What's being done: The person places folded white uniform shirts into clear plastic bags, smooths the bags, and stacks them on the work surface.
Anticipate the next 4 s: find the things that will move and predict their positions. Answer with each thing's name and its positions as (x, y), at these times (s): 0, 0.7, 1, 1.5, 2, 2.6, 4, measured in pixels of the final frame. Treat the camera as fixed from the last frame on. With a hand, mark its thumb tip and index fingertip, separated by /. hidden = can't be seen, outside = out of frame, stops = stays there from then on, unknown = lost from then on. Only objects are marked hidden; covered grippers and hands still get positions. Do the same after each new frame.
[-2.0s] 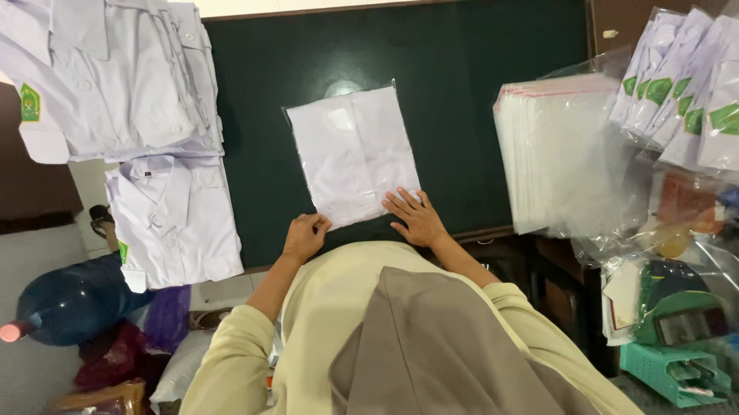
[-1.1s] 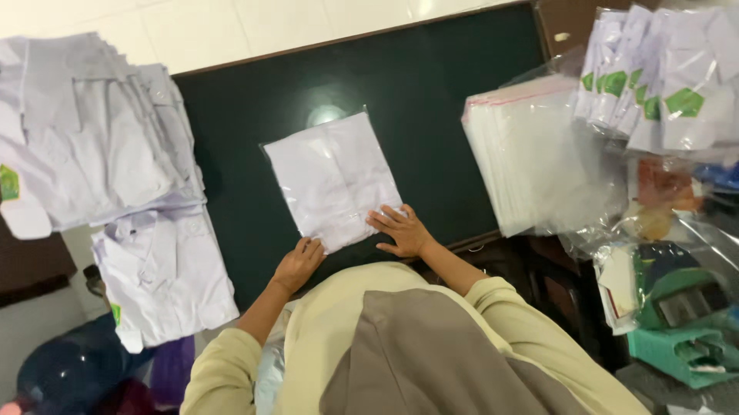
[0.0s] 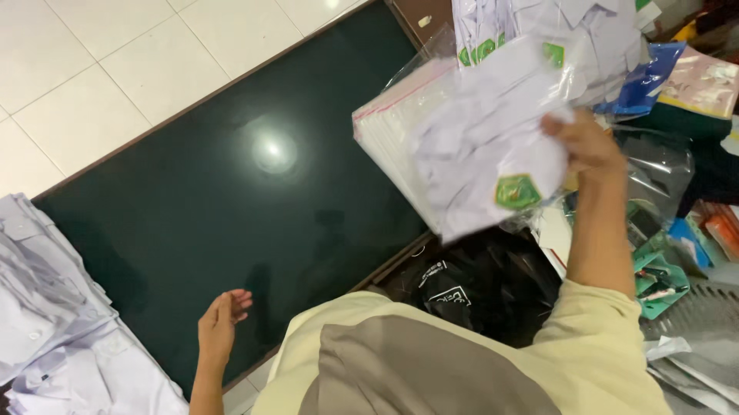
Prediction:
bagged white uniform shirt: (497, 138) outside outside (591, 40) stops
folded white uniform shirt: (98, 378) (98, 378) (98, 378) (98, 378) (83, 410) (237, 283) (339, 186)
stack of folded white shirts: (35, 282) (35, 282) (35, 282) (35, 282) (35, 282) (35, 282) outside
left hand: (226, 301)/(245, 300) (217, 318)/(233, 310) (227, 316)/(241, 308) (192, 379)/(132, 399) (166, 411)/(137, 411) (260, 321)/(265, 307) (36, 350)/(39, 353)
right hand: (547, 131)/(535, 117) (626, 37)/(616, 29) (607, 52)/(603, 45) (545, 88)/(577, 98) (270, 282)/(271, 280) (251, 280)/(256, 261) outside

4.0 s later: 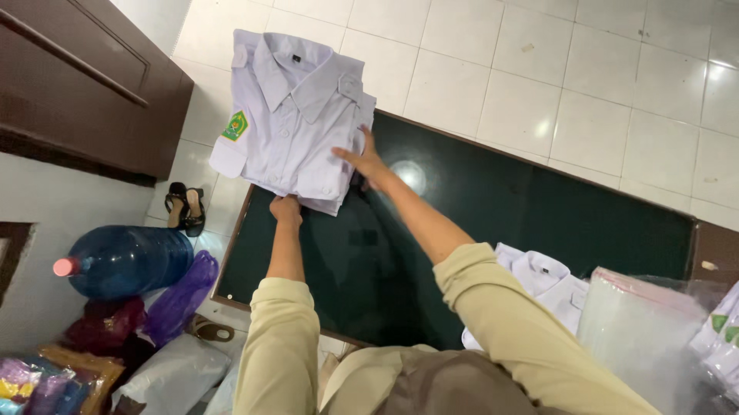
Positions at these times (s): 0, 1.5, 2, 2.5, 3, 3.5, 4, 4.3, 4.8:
folded white uniform shirt: (537, 294) (537, 294) (523, 309) (504, 292) (499, 292) (499, 291) (504, 295) stops
stack of folded white shirts: (296, 121) (269, 243) (251, 244) stops
clear plastic bag: hidden hidden hidden hidden hidden (687, 375) (671, 368) (690, 371) (585, 287)
left hand: (293, 195)/(285, 194) (289, 326)/(279, 327) (356, 344)/(357, 339) (467, 316)/(451, 307) (448, 313)/(434, 311) (448, 311)/(435, 312) (452, 312)/(438, 311) (448, 314)/(435, 307) (528, 395)/(509, 319)
right hand: (328, 153)/(364, 131) (343, 293)/(348, 275) (542, 355)/(567, 369) (517, 340)/(545, 346) (531, 336)/(541, 333) (647, 388)/(651, 397) (622, 388)/(629, 396) (675, 408)/(682, 407) (539, 310)/(538, 319)

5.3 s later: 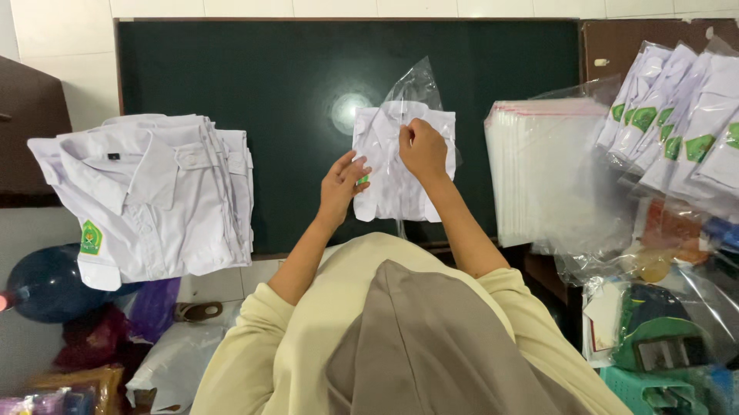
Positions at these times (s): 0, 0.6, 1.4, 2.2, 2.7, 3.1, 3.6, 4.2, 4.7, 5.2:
folded white uniform shirt: (403, 163) (403, 163) (424, 169) (438, 178) (417, 183) (423, 181) (458, 196) (458, 196) (424, 182) (406, 160)
clear plastic bag: (413, 133) (373, 134) (301, 180) (300, 178) (300, 178) (305, 179) (306, 170) (336, 129) (328, 137) (328, 138)
left hand: (362, 170)/(354, 158) (347, 170)/(356, 161) (331, 232)/(297, 211) (415, 186)/(403, 183) (411, 193)/(405, 193) (355, 239)/(371, 198) (317, 244)/(314, 209) (366, 210)/(372, 173) (356, 209)/(353, 206) (353, 216)/(348, 211)
right hand: (405, 136)/(410, 147) (363, 168)/(354, 159) (435, 171)/(457, 162) (439, 182)/(468, 170) (392, 219)/(428, 170) (427, 202)/(434, 174) (457, 201)/(465, 190) (458, 202)/(467, 191) (424, 193)/(426, 172) (405, 164)/(410, 144)

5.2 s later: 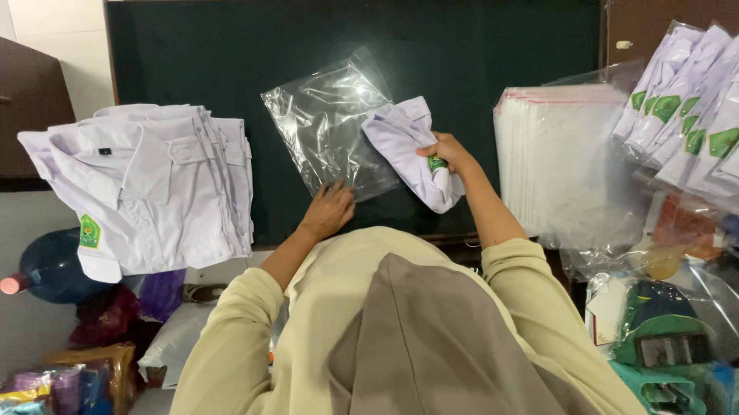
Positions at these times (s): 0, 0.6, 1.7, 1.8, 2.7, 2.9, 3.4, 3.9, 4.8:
folded white uniform shirt: (413, 153) (423, 204) (417, 158) (418, 155) (447, 145) (450, 142) (420, 149) (425, 142) (432, 156)
clear plastic bag: (333, 129) (349, 142) (407, 122) (408, 117) (456, 137) (457, 140) (433, 145) (431, 142) (433, 156)
left hand: (357, 211)/(352, 205) (376, 169)/(374, 169) (452, 210)/(464, 183) (452, 188)/(461, 152) (411, 141)/(432, 144) (417, 161)/(448, 177) (386, 162)/(400, 179) (405, 194)/(405, 197) (401, 207)/(393, 214)
right hand: (412, 158)/(417, 136) (429, 220)/(420, 200) (428, 172)/(449, 163) (423, 183)/(435, 166) (443, 160)/(453, 147) (453, 158)/(464, 141) (415, 151)/(432, 130) (424, 144)/(445, 120) (444, 177)/(462, 152)

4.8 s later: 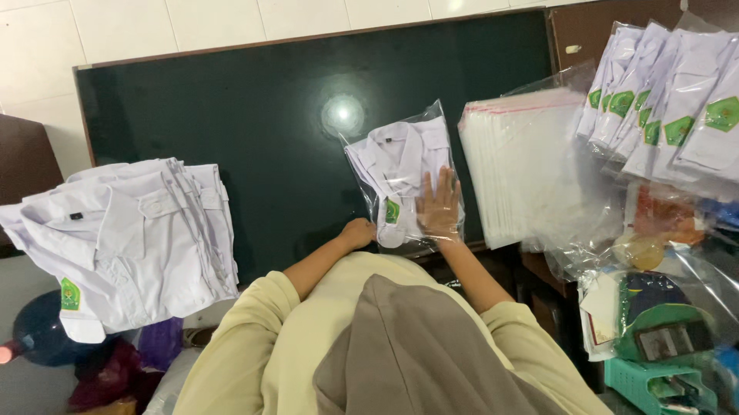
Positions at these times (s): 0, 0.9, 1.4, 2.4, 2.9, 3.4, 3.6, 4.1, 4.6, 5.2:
folded white uniform shirt: (402, 179) (403, 178) (403, 173) (398, 161) (387, 136) (380, 139) (380, 138) (396, 189) (380, 155) (358, 163)
clear plastic bag: (404, 178) (403, 174) (403, 174) (399, 166) (388, 136) (380, 140) (380, 142) (397, 193) (381, 161) (358, 167)
left hand: (380, 231)/(374, 238) (390, 214)/(378, 219) (378, 210)/(365, 214) (410, 218)/(389, 211) (409, 205)/(393, 178) (364, 209)/(351, 208) (358, 210)/(348, 211) (328, 224)/(318, 234) (310, 184)/(301, 189) (348, 238)/(347, 225)
right hand: (415, 198)/(428, 172) (366, 186)/(356, 167) (378, 200)/(374, 177) (388, 223)/(396, 186) (402, 197)/(401, 197) (393, 209)/(396, 207) (429, 199)/(453, 191) (474, 202)/(479, 219) (473, 157)/(478, 176) (418, 223)/(423, 233)

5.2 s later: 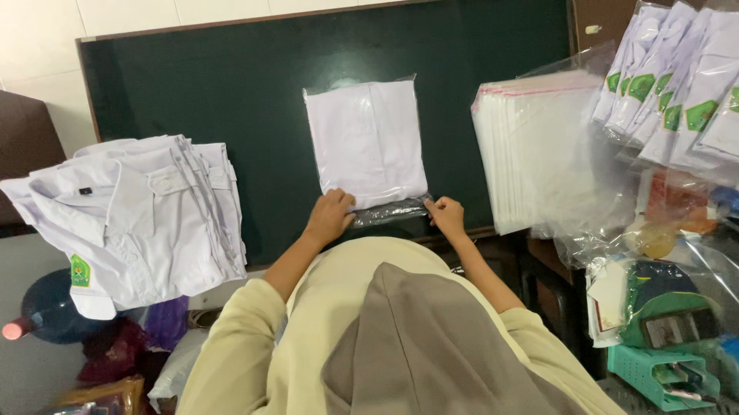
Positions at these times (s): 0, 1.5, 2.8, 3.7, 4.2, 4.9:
left hand: (355, 220)/(354, 207) (374, 226)/(374, 212) (343, 225)/(346, 223) (358, 217)/(377, 205) (347, 217)/(367, 205) (340, 216)/(351, 202)
right hand: (425, 207)/(430, 217) (416, 199)/(419, 202) (387, 216)/(387, 185) (388, 215)/(386, 184) (370, 226)/(362, 199) (393, 214)/(394, 178)

